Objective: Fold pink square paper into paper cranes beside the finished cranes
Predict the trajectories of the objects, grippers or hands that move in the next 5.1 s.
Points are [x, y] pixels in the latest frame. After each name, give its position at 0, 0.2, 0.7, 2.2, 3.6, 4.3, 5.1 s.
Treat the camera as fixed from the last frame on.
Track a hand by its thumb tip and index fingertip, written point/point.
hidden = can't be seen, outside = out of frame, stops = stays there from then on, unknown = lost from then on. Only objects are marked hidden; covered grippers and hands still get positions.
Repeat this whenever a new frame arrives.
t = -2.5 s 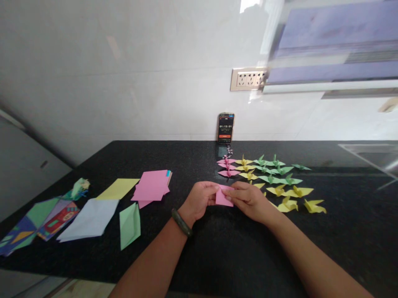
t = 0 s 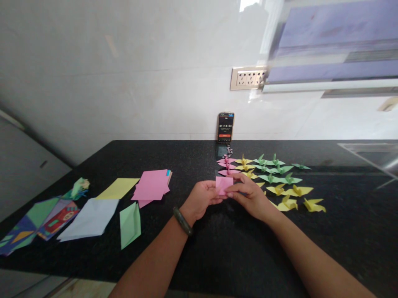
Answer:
left hand: [226, 189]/[228, 188] [227, 192]/[230, 185] [228, 189]/[228, 192] [222, 183]/[220, 188] [221, 181]/[221, 191] [220, 180]/[220, 192] [219, 178]/[220, 184]
right hand: [230, 193]/[226, 194] [231, 189]/[227, 192] [230, 187]/[230, 192] [223, 192]/[224, 195] [219, 196]/[219, 197] [220, 194]/[222, 200] [230, 186]/[227, 187]

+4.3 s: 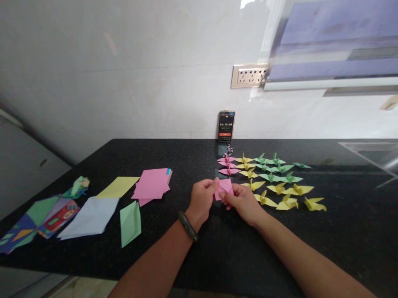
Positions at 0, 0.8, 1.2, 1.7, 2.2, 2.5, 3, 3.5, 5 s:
folded pink origami paper: [224, 189] [229, 182] [221, 183] [223, 177] [224, 181] [224, 184] [223, 189] [223, 190] [219, 195]
left hand: [220, 178]/[221, 191] [220, 177]/[220, 183] [218, 178]/[222, 179] [219, 177]/[224, 178] [227, 183]/[230, 179] [224, 183]/[226, 181] [221, 181]/[222, 180] [222, 182]/[226, 183] [221, 180]/[221, 185]
right hand: [220, 193]/[223, 198] [231, 185]/[227, 186] [228, 191]/[219, 183] [229, 188]/[225, 186] [225, 192]/[222, 192] [228, 184]/[231, 180] [229, 183]/[231, 178] [230, 188]/[223, 181] [227, 196]/[217, 192]

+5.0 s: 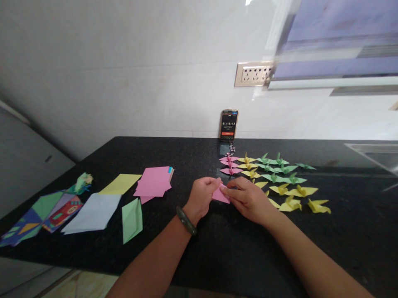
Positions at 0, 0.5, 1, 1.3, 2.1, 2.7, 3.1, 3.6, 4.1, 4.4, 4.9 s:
folded pink origami paper: [221, 195] [222, 192] [222, 191] [222, 191] [223, 191] [225, 190] [226, 191] [229, 192] [231, 192] [223, 180] [225, 181]
left hand: [223, 179]/[223, 184] [222, 180]/[221, 183] [222, 179]/[222, 182] [222, 179]/[221, 180] [223, 178]/[224, 182] [220, 175]/[227, 183] [226, 181]/[226, 184] [229, 186]/[226, 186] [231, 188]/[230, 192] [220, 180]/[222, 182] [226, 182]/[227, 183]
right hand: [228, 195]/[219, 192] [231, 184]/[230, 186] [225, 188]/[227, 190] [227, 187]/[228, 190] [228, 186]/[229, 193] [230, 187]/[231, 193] [229, 184]/[230, 190] [230, 182]/[230, 188] [232, 185]/[229, 181] [240, 188]/[231, 184] [235, 188]/[226, 190]

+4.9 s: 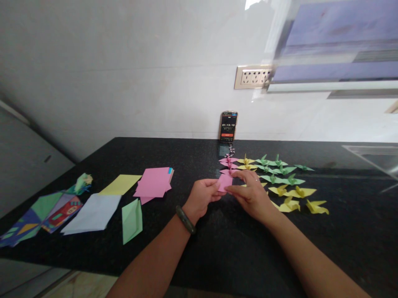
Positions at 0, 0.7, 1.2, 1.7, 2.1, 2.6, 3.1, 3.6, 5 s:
folded pink origami paper: [225, 182] [229, 182] [229, 181] [228, 182] [228, 182] [228, 182] [231, 192] stops
left hand: [226, 183]/[226, 184] [230, 184]/[232, 185] [233, 187]/[232, 183] [231, 186]/[232, 184] [230, 186]/[231, 183] [230, 185]/[231, 184] [232, 193]/[232, 191] [229, 187]/[224, 182] [225, 180]/[225, 193]
right hand: [234, 188]/[226, 190] [233, 185]/[231, 187] [233, 184]/[232, 188] [233, 183]/[233, 184] [233, 183]/[232, 188] [232, 183]/[232, 188] [230, 189]/[231, 191] [229, 187]/[236, 198] [224, 191]/[226, 197]

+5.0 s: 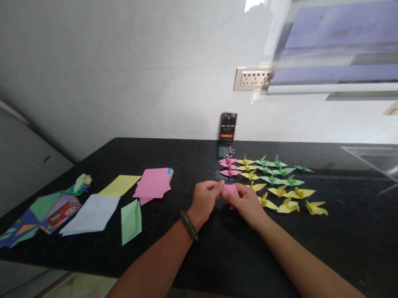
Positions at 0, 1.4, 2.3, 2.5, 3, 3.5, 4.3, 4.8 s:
right hand: [223, 192]/[226, 198] [227, 187]/[227, 196] [223, 191]/[226, 195] [223, 192]/[228, 197] [224, 190]/[226, 199] [227, 187]/[227, 198] [233, 181]/[229, 190] [229, 185]/[230, 193]

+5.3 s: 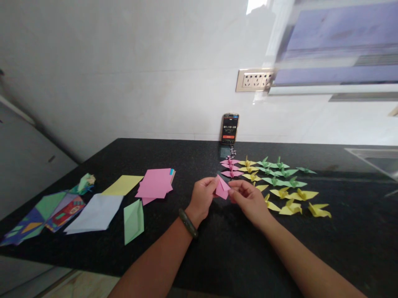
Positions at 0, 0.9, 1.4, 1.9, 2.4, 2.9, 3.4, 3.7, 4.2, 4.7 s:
folded pink origami paper: [222, 188] [226, 186] [227, 185] [228, 185] [231, 195] [227, 191] [226, 197] [228, 190] stops
left hand: [221, 178]/[222, 186] [231, 191]/[234, 189] [231, 190]/[233, 186] [231, 190]/[233, 187] [235, 192]/[234, 197] [230, 187]/[228, 191] [229, 189]/[229, 184] [231, 187]/[229, 189] stops
right hand: [229, 190]/[229, 187] [233, 187]/[230, 188] [235, 185]/[232, 188] [235, 185]/[233, 188] [233, 184]/[233, 190] [232, 185]/[235, 190] [226, 194]/[231, 203] [229, 190]/[233, 198] [232, 187]/[233, 192] [232, 186]/[233, 192]

